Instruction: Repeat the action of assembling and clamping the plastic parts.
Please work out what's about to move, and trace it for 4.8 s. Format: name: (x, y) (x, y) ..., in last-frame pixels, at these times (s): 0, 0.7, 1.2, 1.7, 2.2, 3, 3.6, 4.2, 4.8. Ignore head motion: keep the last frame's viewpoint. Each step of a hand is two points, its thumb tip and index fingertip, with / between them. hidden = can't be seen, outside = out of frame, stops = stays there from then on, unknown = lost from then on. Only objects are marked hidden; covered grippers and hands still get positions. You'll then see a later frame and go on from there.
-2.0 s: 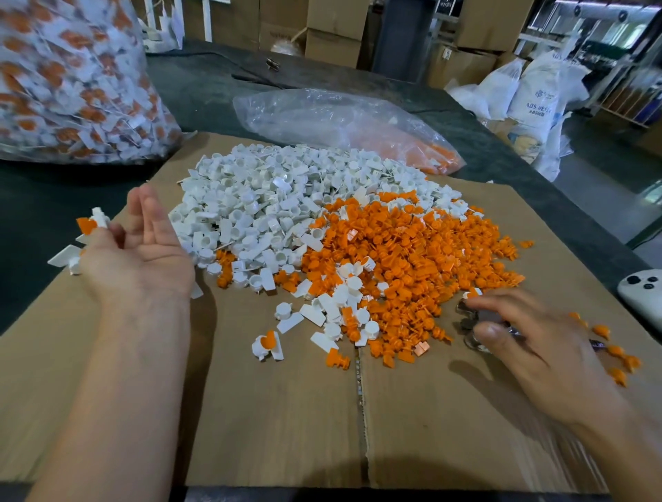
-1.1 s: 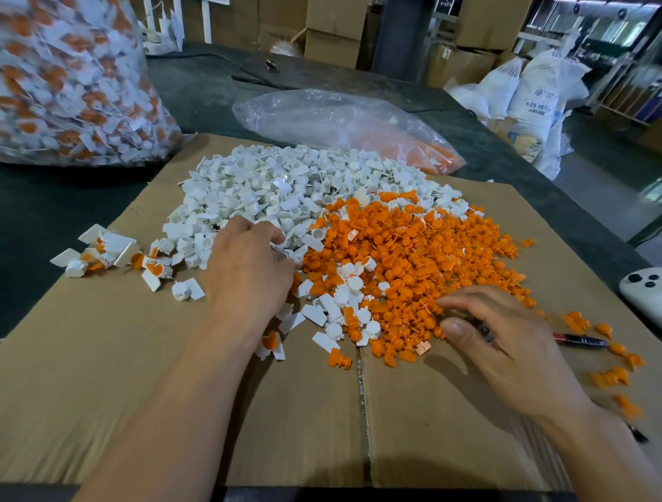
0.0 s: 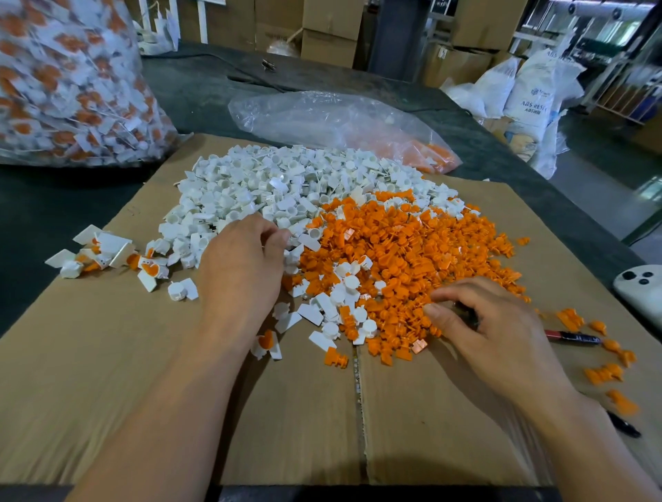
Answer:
white plastic cup with tab: hidden (300, 239) (319, 245) (332, 259) (336, 258) (336, 260) (343, 274) (342, 273) (342, 262)
orange plastic plug: hidden hidden hidden (346, 259) (350, 259) (352, 265) (356, 275) (356, 274) (354, 268)
left hand: (279, 219)/(279, 231) (311, 245)/(307, 224) (325, 256)/(318, 245) (343, 270)/(335, 262) (346, 269)/(339, 264) (348, 272)/(340, 265) (352, 284)/(355, 277) (354, 282)/(355, 275) (354, 278)/(356, 268)
right hand: (427, 305)/(420, 294) (382, 278)/(375, 261) (394, 248)/(397, 249) (345, 257)/(347, 257) (343, 261)/(347, 258) (346, 275)/(346, 242) (348, 280)/(346, 248) (348, 279)/(348, 244) (363, 274)/(349, 260)

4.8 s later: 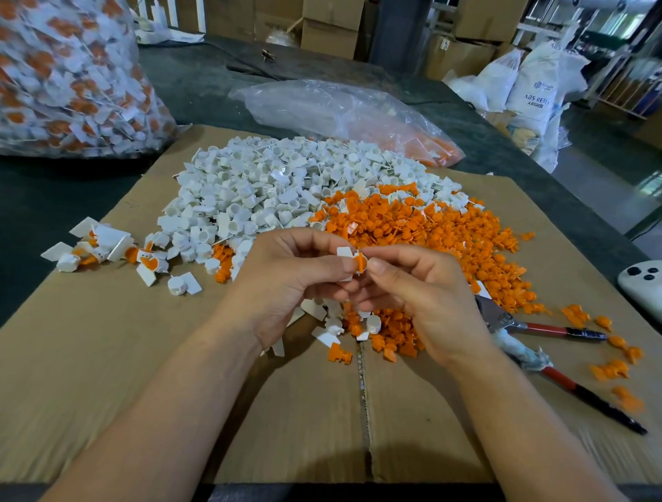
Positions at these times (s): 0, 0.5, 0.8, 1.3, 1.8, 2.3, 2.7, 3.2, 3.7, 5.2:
red-handled pliers with cloth wrap: (524, 342) (524, 342) (524, 342) (524, 342) (524, 342) (524, 342) (524, 342) (519, 331) (553, 319) (391, 270)
white plastic cup with tab: (348, 257) (350, 263) (347, 262) (344, 261) (345, 263) (335, 249) (336, 249) (335, 248) (332, 246) (333, 229)
orange plastic plug: (360, 263) (362, 269) (360, 268) (356, 268) (357, 272) (347, 255) (349, 254) (347, 255) (345, 252) (347, 232)
left hand: (360, 273)/(362, 262) (358, 276)/(357, 267) (355, 271)/(352, 264) (351, 271)/(351, 263) (350, 276)/(353, 267) (343, 259)/(340, 253) (344, 257)/(340, 251) (341, 257)/(339, 253) (339, 256)/(337, 250) (344, 236)/(345, 229)
right hand: (369, 269)/(354, 254) (360, 267)/(354, 268) (363, 265)/(353, 262) (348, 279)/(353, 245) (351, 281)/(359, 236) (454, 267)/(443, 246) (559, 401)/(537, 300) (550, 379)/(531, 314) (593, 360)/(597, 349) (398, 309)/(406, 303)

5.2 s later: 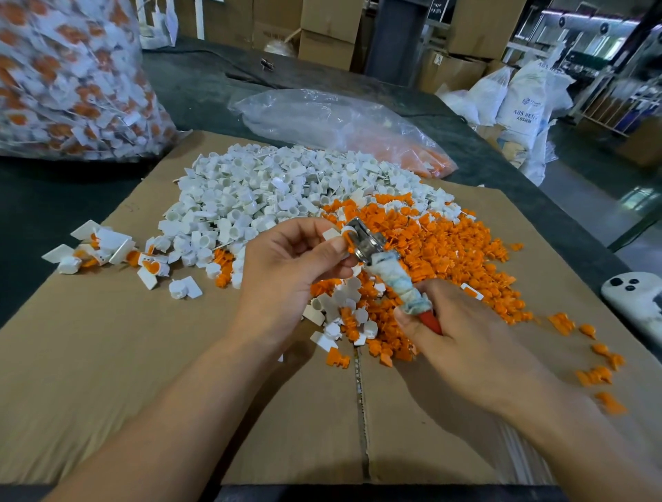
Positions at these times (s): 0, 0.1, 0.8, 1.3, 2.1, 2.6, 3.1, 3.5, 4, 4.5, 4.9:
red-handled pliers with cloth wrap: (393, 277) (393, 278) (388, 279) (381, 282) (378, 283) (433, 286) (493, 328) (494, 327) (503, 333) (519, 338) (519, 338)
white plastic cup with tab: (334, 237) (334, 237) (332, 239) (329, 241) (326, 242) (317, 234) (268, 208) (126, 203) (65, 228) outside outside
orange plastic plug: (348, 240) (347, 240) (345, 242) (341, 245) (339, 246) (330, 236) (269, 198) (111, 206) (55, 236) outside outside
left hand: (345, 245)/(346, 237) (343, 246)/(345, 238) (340, 243)/(343, 238) (336, 245)/(339, 240) (335, 245)/(338, 241) (329, 241)/(322, 234) (276, 213)/(265, 207) (136, 202)/(154, 194) (116, 223)/(119, 211) (269, 255)/(269, 237) (271, 273)/(274, 248)
right hand: (396, 315)/(402, 309) (394, 316)/(415, 322) (376, 313)/(407, 327) (368, 316)/(402, 331) (368, 315)/(402, 331) (426, 330)/(454, 334) (486, 360)/(505, 331) (496, 365)/(508, 325) (508, 358)/(521, 324) (393, 301)/(399, 299) (378, 303)/(383, 304)

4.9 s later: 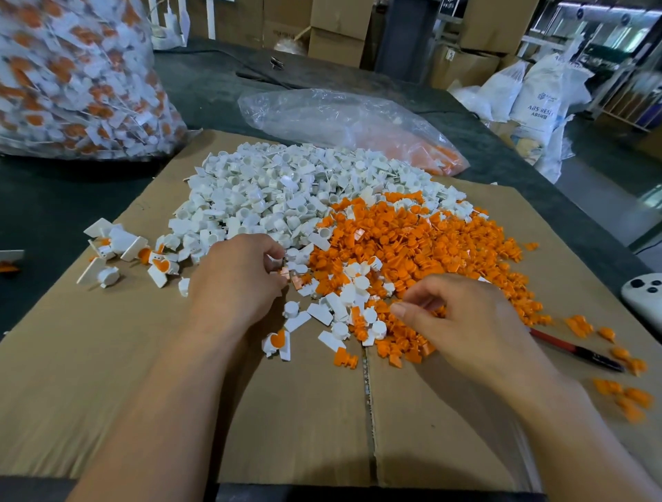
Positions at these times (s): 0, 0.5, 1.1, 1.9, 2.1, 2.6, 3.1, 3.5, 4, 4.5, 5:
white plastic cup with tab: (275, 263) (314, 260) (334, 253) (337, 256) (336, 256) (335, 256) (341, 259) (345, 261) (350, 264) stops
orange plastic plug: hidden hidden hidden hidden hidden hidden hidden (384, 267) (385, 265) (365, 270) (365, 274)
left hand: (279, 272)/(282, 247) (308, 250)/(314, 252) (330, 252)/(342, 250) (336, 258)/(342, 255) (333, 257)/(339, 254) (333, 256)/(340, 255) (340, 262)/(346, 260) (345, 267)/(349, 263) (348, 272)/(353, 266) (351, 272)/(357, 268) (353, 273)/(359, 269)
right hand: (387, 304)/(392, 305) (387, 286)/(381, 269) (380, 295)/(372, 274) (382, 296)/(381, 282) (382, 295)/(382, 291) (385, 291)/(378, 283) (401, 258)/(398, 266) (381, 269)/(379, 247) (368, 276)/(376, 246) (349, 277)/(358, 252) (350, 285)/(356, 254)

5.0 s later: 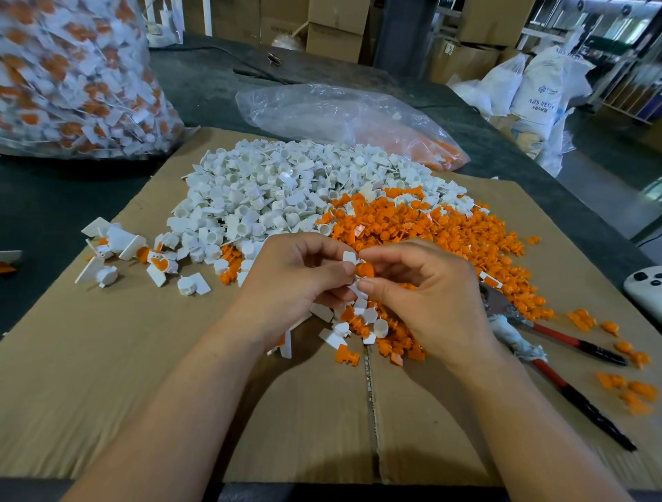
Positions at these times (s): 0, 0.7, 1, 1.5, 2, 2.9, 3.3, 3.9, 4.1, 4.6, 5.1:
white plastic cup with tab: (350, 262) (349, 261) (352, 258) (352, 256) (354, 258) (356, 256) (359, 259) (343, 245) (344, 248) stops
orange plastic plug: (365, 270) (363, 269) (365, 265) (364, 262) (366, 264) (366, 261) (370, 263) (355, 253) (356, 255) (358, 260) (360, 260)
left hand: (353, 269)/(360, 265) (359, 272)/(360, 263) (361, 269)/(365, 263) (353, 266)/(362, 261) (356, 268)/(365, 263) (361, 265)/(366, 257) (363, 269)/(373, 258) (349, 257)/(360, 254) stops
right hand: (351, 281)/(356, 249) (350, 281)/(351, 240) (355, 272)/(355, 241) (355, 270)/(359, 237) (357, 272)/(355, 240) (366, 260)/(375, 277) (366, 261)/(379, 288) (339, 276)/(354, 244) (348, 268)/(350, 224) (353, 268)/(348, 229) (349, 281)/(368, 238)

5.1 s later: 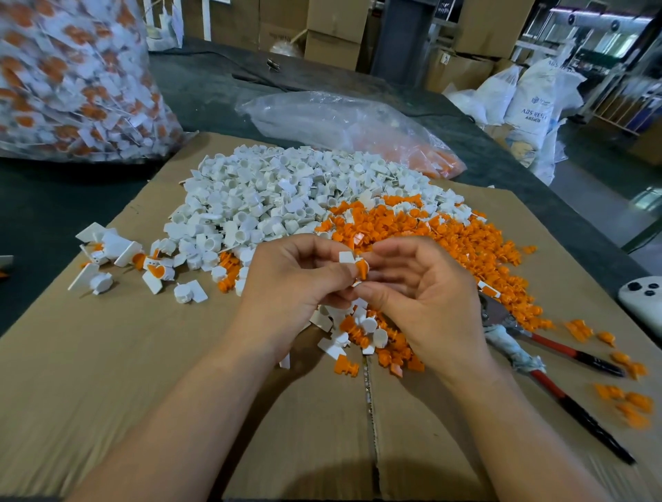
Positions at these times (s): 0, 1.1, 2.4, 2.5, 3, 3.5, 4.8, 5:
red-handled pliers with cloth wrap: (528, 348) (528, 348) (528, 348) (528, 348) (528, 348) (528, 348) (540, 335) (594, 297)
left hand: (358, 270)/(357, 265) (353, 277)/(346, 272) (358, 280)/(354, 276) (357, 280)/(354, 274) (350, 272)/(342, 270) (347, 274)/(341, 271) (349, 273)/(341, 272) (356, 270)/(346, 270)
right hand: (350, 291)/(369, 248) (349, 294)/(359, 262) (348, 289)/(358, 252) (348, 292)/(363, 244) (418, 291)/(420, 257) (569, 428)/(551, 332) (563, 357)/(576, 341) (591, 375)/(588, 357)

